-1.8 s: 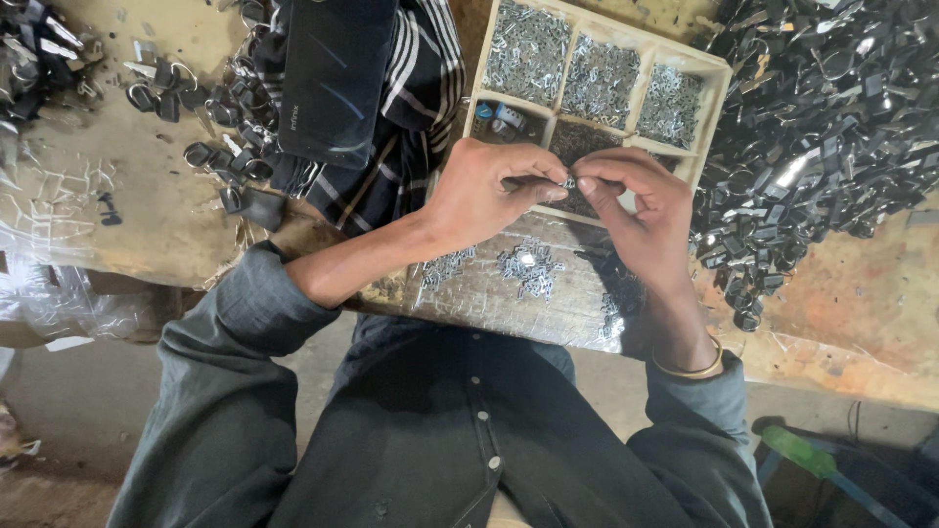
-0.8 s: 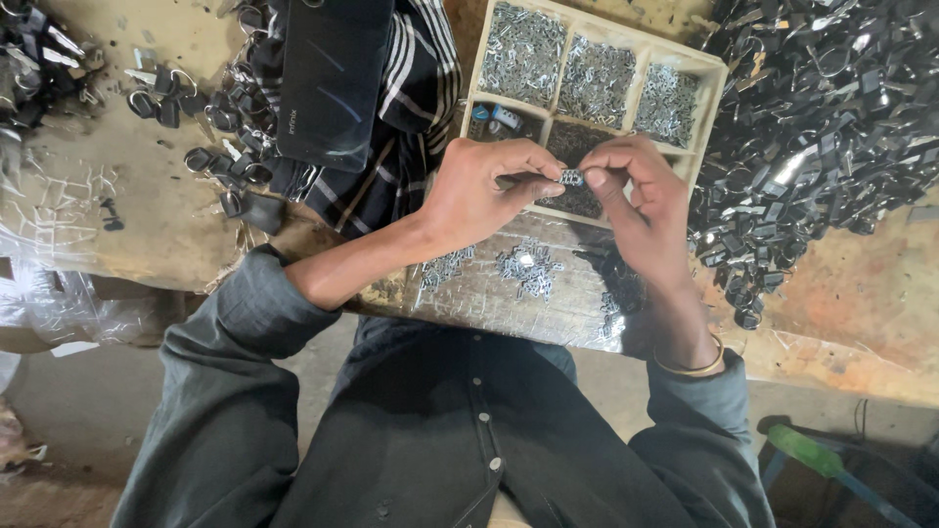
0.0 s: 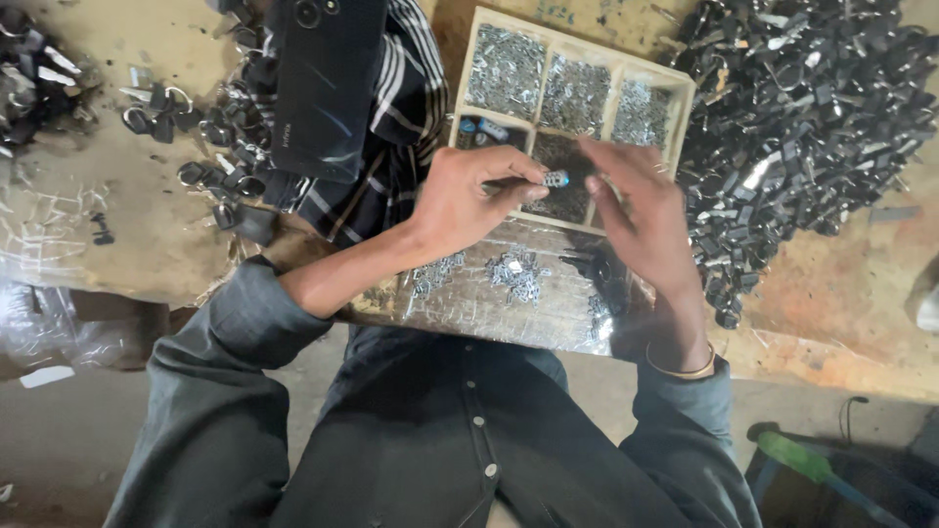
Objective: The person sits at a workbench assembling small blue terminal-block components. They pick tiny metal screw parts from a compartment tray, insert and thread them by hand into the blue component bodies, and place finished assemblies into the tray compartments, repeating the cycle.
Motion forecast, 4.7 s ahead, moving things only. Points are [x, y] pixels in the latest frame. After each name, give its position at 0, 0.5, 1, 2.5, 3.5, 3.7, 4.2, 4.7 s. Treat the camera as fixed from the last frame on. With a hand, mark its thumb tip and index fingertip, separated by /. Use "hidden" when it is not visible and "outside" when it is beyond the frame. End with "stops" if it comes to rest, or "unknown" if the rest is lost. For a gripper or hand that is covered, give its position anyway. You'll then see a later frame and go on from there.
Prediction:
small metal cylinder with blue end: [556, 179] [548, 172] [455, 277] [483, 330] stops
left hand: [540, 192]/[540, 177] [533, 181]/[533, 166] [439, 291]/[431, 276] [477, 348]/[476, 326] [474, 350]/[471, 330] [475, 349]/[470, 328] [480, 346]/[477, 324] [477, 349]/[474, 333]
right hand: [589, 185]/[583, 147] [606, 508]/outside outside [505, 339]/[512, 320] [542, 354]/[565, 332] [541, 361]/[544, 360] [502, 342]/[513, 334] [500, 347]/[508, 318]

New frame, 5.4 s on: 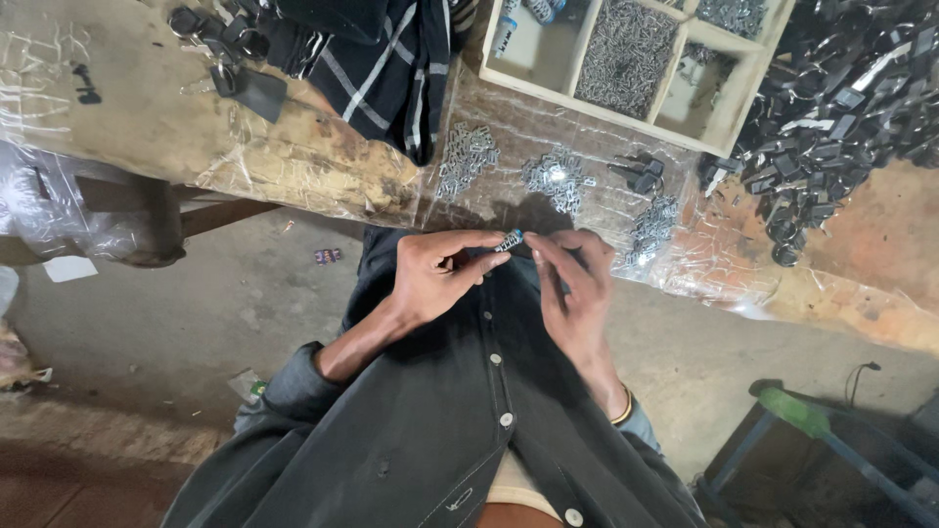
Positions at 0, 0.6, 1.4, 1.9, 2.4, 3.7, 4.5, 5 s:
small metal cylinder with blue end: [509, 241] [509, 246] [509, 242] [506, 246] [508, 245] [517, 253] [518, 248] [522, 265]
left hand: [499, 260]/[498, 236] [497, 262]/[496, 241] [497, 262]/[495, 238] [492, 262]/[491, 240] [498, 264]/[496, 239] [503, 267]/[501, 248] [505, 266]/[502, 244] [507, 279]/[509, 260]
right hand: [538, 256]/[534, 237] [540, 250]/[544, 228] [520, 256]/[534, 236] [528, 258]/[549, 217] [541, 258]/[551, 252] [571, 275]/[606, 244] [523, 265]/[539, 250] [530, 285]/[543, 247]

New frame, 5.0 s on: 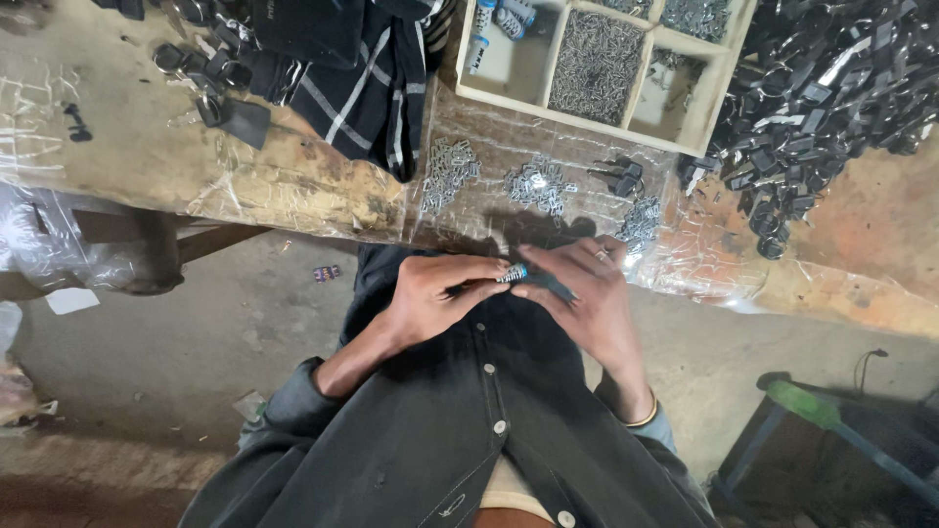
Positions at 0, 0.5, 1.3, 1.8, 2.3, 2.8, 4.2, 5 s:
small metal cylinder with blue end: [512, 273] [502, 281] [512, 271] [522, 267] [525, 274] [508, 265] [564, 388] hidden
left hand: [499, 287]/[499, 268] [500, 286]/[498, 274] [509, 275]/[466, 276] [515, 272]/[467, 274] [515, 281]/[473, 284] [499, 267]/[453, 274] [498, 351]/[474, 331] [508, 202]/[502, 195]
right hand: [522, 292]/[532, 254] [513, 299]/[512, 270] [522, 285]/[523, 261] [527, 280]/[528, 255] [530, 284]/[535, 264] [553, 258]/[561, 226] [604, 385]/[585, 387] [761, 146]/[769, 111]

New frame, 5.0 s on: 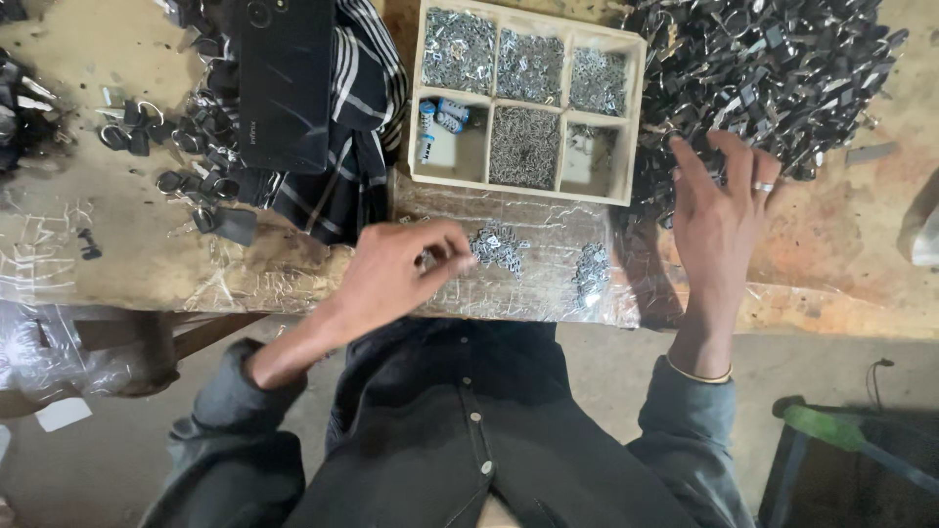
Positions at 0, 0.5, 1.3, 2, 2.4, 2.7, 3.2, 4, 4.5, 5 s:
small metal cylinder with blue end: hidden hidden [478, 137] [516, 139] [517, 141] [519, 153] [515, 153] [516, 157] [522, 151] [518, 163]
set of black-headed keys: hidden [712, 235] [632, 226] [561, 218] stops
left hand: [469, 262]/[463, 256] [431, 148]/[449, 121] [475, 147]/[476, 126] [508, 152]/[514, 129] [510, 155]/[514, 126] [514, 166]/[511, 142] [515, 163]/[516, 142] [515, 169]/[515, 146] [515, 168]/[513, 146] [517, 176]/[510, 155]
right hand: [683, 188]/[680, 159] [687, 218]/[703, 221] [570, 235]/[567, 211] [544, 157]/[544, 144] [548, 144]/[553, 130] [541, 152]/[534, 141] [533, 152]/[530, 140] [531, 162]/[528, 146] [553, 149]/[555, 133] [538, 161]/[528, 150]

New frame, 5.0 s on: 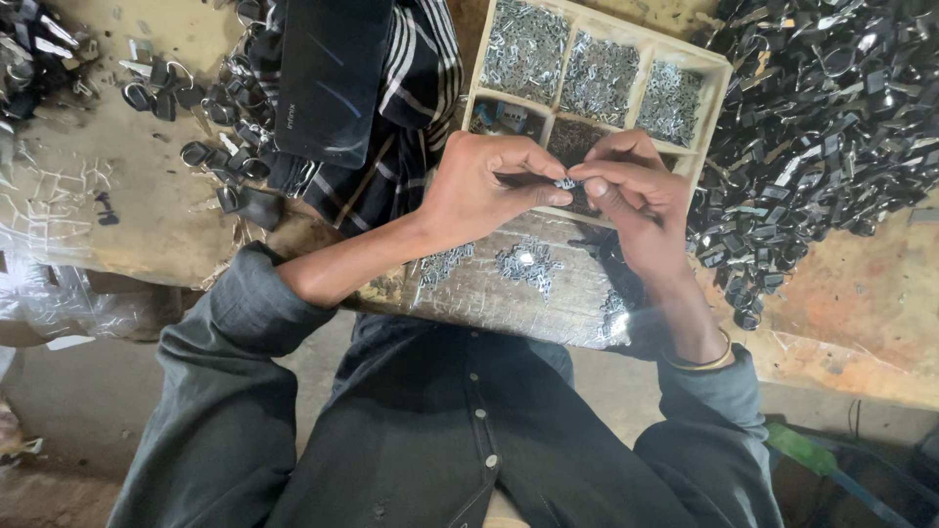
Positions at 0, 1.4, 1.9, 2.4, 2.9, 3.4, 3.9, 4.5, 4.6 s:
right hand: [587, 184]/[578, 171] [575, 199]/[570, 187] [574, 203]/[570, 189] [586, 188]/[593, 171] [596, 177]/[601, 167] [590, 184]/[596, 167] [584, 185]/[585, 170] [617, 170]/[625, 155] [609, 176]/[618, 164]

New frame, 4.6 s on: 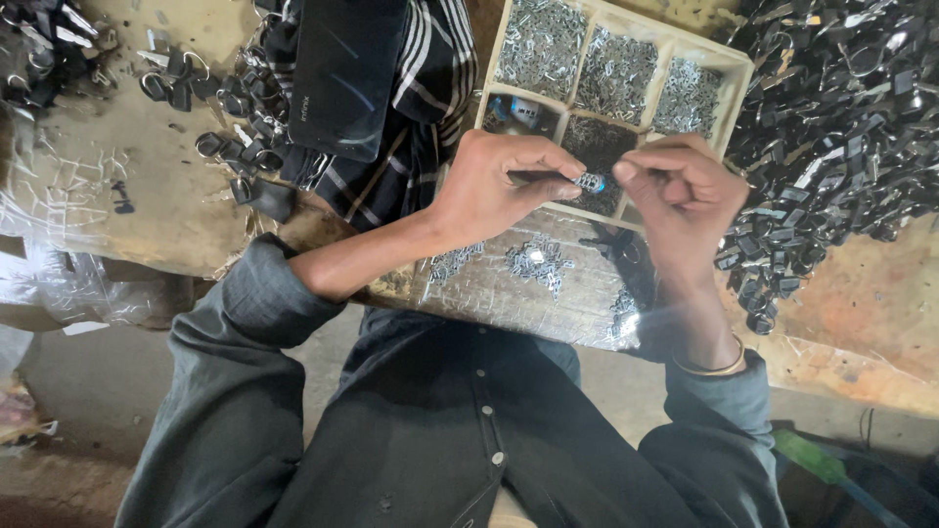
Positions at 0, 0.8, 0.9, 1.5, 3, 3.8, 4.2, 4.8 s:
small metal cylinder with blue end: [590, 182] [586, 180] [586, 180] [588, 184] [584, 186] [502, 324] [504, 314] [504, 315]
left hand: [570, 190]/[577, 170] [573, 187]/[578, 168] [572, 187]/[576, 168] [572, 189]/[579, 172] [562, 193]/[563, 172] [492, 337]/[490, 318] stops
right hand: [622, 172]/[632, 160] [603, 183]/[597, 164] [604, 183]/[598, 166] [608, 189]/[602, 172] [630, 277]/[641, 263] [570, 346]/[570, 340] [528, 327]/[536, 321] [525, 326]/[532, 308]

